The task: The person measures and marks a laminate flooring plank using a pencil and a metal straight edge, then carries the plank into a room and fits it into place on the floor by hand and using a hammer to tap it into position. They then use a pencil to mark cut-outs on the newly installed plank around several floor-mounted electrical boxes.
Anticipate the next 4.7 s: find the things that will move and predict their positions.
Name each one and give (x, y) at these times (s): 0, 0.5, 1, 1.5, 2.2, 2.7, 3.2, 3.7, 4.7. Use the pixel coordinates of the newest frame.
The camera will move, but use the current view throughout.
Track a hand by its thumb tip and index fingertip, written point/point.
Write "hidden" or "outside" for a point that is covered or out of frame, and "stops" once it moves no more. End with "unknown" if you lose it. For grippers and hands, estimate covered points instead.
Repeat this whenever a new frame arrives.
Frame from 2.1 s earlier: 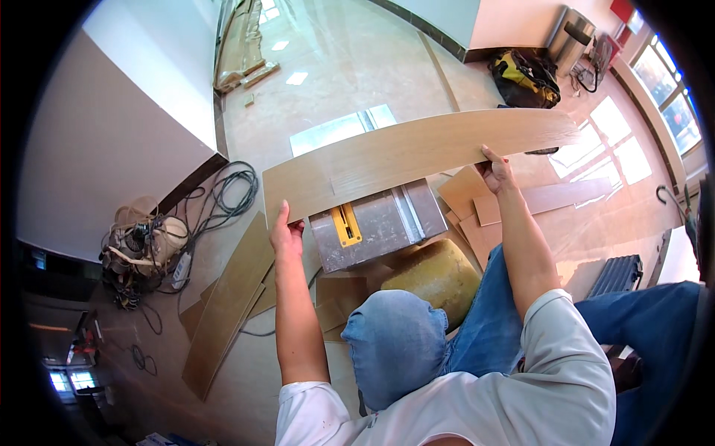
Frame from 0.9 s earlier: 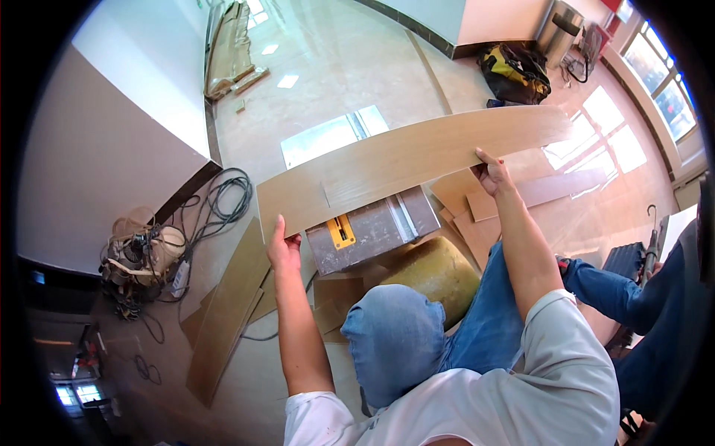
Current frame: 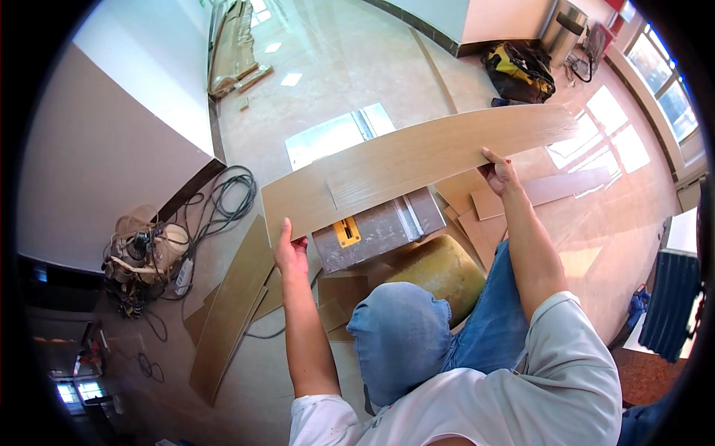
light wood laminate plank: (423, 153) (411, 140) (397, 147) (397, 150) stops
left hand: (285, 219)/(288, 219) (255, 204)/(257, 205) (246, 213)/(249, 214) (250, 220)/(252, 220) stops
right hand: (484, 149)/(483, 146) (477, 131)/(473, 127) (466, 134)/(463, 130) (463, 140)/(460, 137) (462, 143)/(459, 140) (461, 144)/(459, 143) stops

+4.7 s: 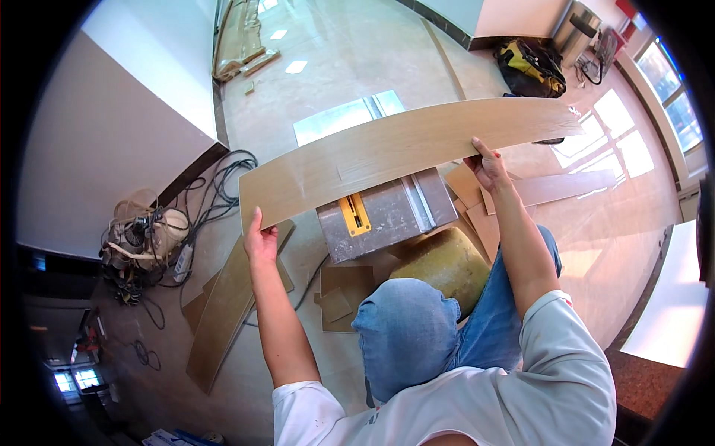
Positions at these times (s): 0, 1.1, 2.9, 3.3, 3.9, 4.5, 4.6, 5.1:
light wood laminate plank: (413, 140) (412, 141) (432, 144) (401, 146) (397, 192) (366, 186) (361, 179) (354, 164)
red pencil: hidden hidden (504, 158) (455, 140) (428, 179) (440, 237) (455, 266) (456, 214)
left hand: (256, 208)/(259, 208) (256, 210)/(260, 208) (225, 258)/(230, 251) outside/(248, 435) outside/(397, 445) (437, 353)/(431, 341) (437, 334)/(434, 325) (347, 291)/(347, 276)
right hand: (475, 139)/(472, 138) (476, 141)/(471, 139) (488, 138)/(479, 134) (432, 134)/(419, 142) (411, 184)/(406, 189) (421, 238)/(422, 244) (435, 266)/(437, 267) (430, 220)/(436, 225)

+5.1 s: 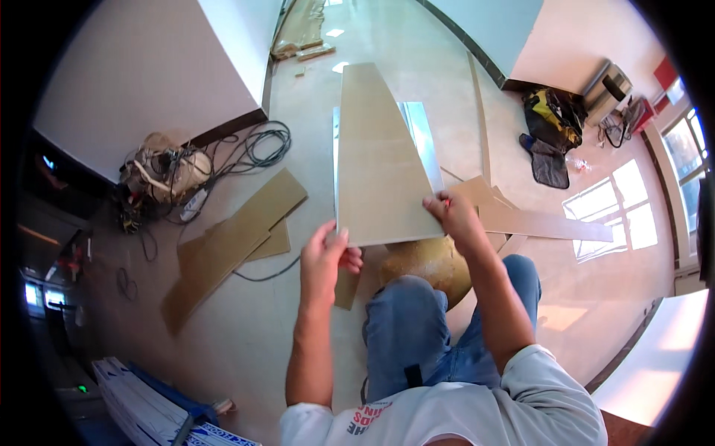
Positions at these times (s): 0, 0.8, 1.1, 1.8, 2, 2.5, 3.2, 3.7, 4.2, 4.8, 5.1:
light wood laminate plank: (374, 139) (367, 135) (363, 131) (366, 128) stops
red pencil: (446, 202) (420, 187) (410, 189) (413, 199) stops
left hand: (342, 231)/(345, 225) (337, 211)/(332, 204) (335, 214)/(331, 205) (344, 208)/(332, 202) (343, 208)/(331, 200) (342, 206)/(330, 197) stops
right hand: (423, 200)/(428, 208) (407, 186)/(413, 197) (401, 187)/(409, 194) (400, 196)/(409, 196) (401, 196)/(409, 196) (401, 195)/(408, 198) (398, 194)/(407, 196) (403, 198)/(408, 203) (399, 193)/(407, 196) stops

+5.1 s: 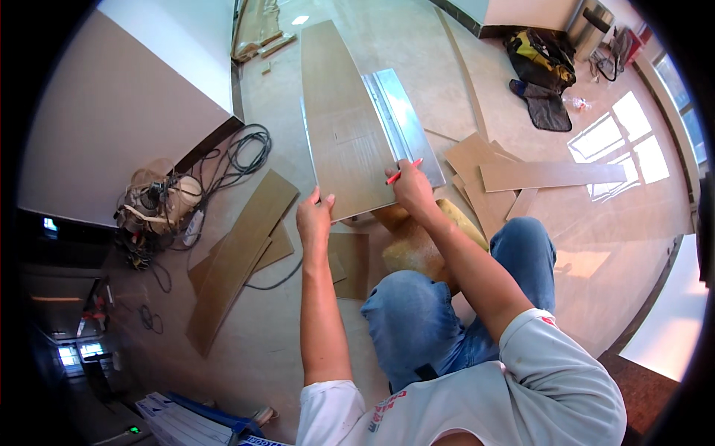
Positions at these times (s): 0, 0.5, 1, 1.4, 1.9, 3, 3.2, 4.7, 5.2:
light wood laminate plank: (340, 107) (342, 107) (339, 107) (341, 108) (341, 108) (340, 112) (341, 111) (303, 117) (308, 124)
red pencil: (403, 172) (405, 171) (405, 172) (404, 174) (405, 177) (410, 191) (410, 190) (337, 182) (364, 187)
right hand: (389, 169)/(399, 170) (397, 173)/(401, 175) (391, 171)/(401, 175) (393, 176)/(400, 178) (402, 181)/(403, 179) (401, 192)/(407, 195) (401, 191)/(407, 194) (334, 187)/(337, 190) (357, 190)/(363, 192)

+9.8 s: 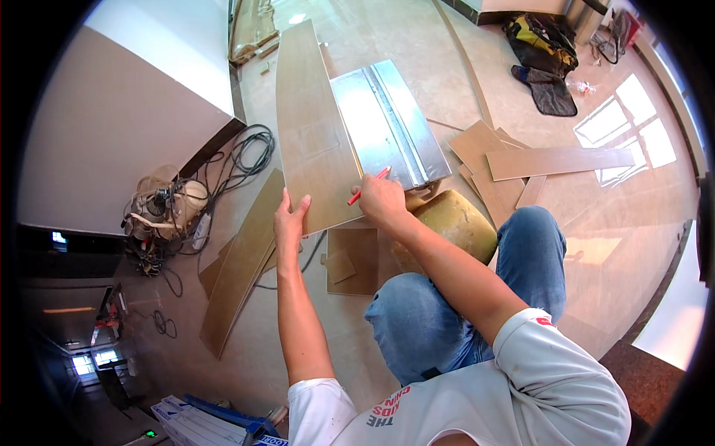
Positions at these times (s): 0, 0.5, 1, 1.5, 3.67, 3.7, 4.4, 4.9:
light wood laminate plank: (308, 116) (308, 115) (308, 115) (310, 117) (309, 121) (306, 117) outside hidden
red pencil: (369, 186) (369, 186) (368, 190) (373, 196) (413, 92) (428, 111) hidden hidden
left hand: (310, 196)/(286, 188) (309, 196)/(287, 188) (310, 199)/(288, 190) (313, 207)/(289, 198) (314, 266)/(298, 246) (321, 266)/(305, 246) unknown
right hand: (354, 189)/(367, 192) (355, 189)/(369, 192) (356, 193)/(369, 196) (359, 200)/(372, 201) (403, 88)/(409, 85) (423, 107)/(428, 104) (507, 93)/(501, 123) (363, 21)/(353, 67)

